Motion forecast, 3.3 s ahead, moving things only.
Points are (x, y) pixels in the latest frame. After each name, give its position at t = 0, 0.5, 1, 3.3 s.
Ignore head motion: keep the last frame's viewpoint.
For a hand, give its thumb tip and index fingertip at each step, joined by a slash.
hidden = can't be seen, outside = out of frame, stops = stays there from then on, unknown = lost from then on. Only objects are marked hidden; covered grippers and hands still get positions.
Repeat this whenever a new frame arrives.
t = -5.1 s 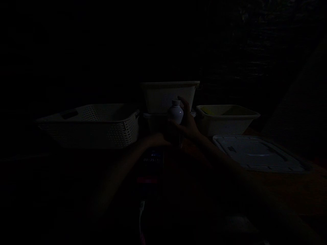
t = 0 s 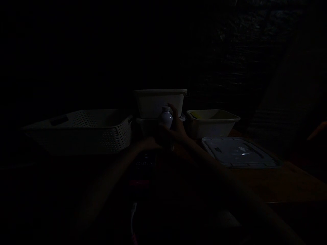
left hand: (164, 149)/(165, 141) (166, 148)/(166, 141) (166, 146)/(166, 135) (163, 143)/(165, 137)
right hand: (160, 126)/(170, 104) (168, 118)/(170, 104) (166, 121)/(169, 105) (165, 120)/(167, 111)

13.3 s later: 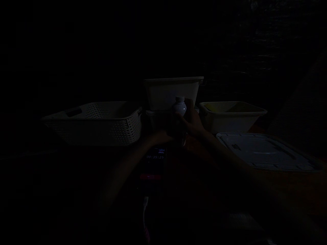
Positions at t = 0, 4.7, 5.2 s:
right hand: (176, 114)/(181, 101) (177, 116)/(181, 100) (190, 103)/(180, 103)

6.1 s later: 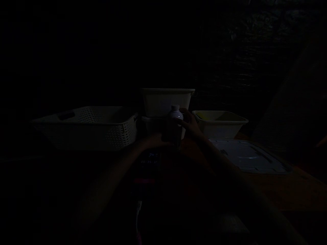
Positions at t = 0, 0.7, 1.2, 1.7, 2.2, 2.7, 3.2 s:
white plastic bottle: (175, 127) (176, 128) (181, 134) (178, 133) (179, 134) (176, 132) (176, 132)
left hand: (173, 145)/(174, 135) (172, 144)/(172, 136) (177, 145)/(178, 129) (179, 150)/(177, 135) (178, 152)/(178, 139) (177, 151)/(176, 139) (175, 150)/(174, 142)
right hand: (176, 120)/(177, 112) (173, 121)/(175, 110) (184, 111)/(182, 113) (191, 106)/(178, 113) (192, 105)/(181, 112) (187, 107)/(179, 114) (182, 109)/(176, 116)

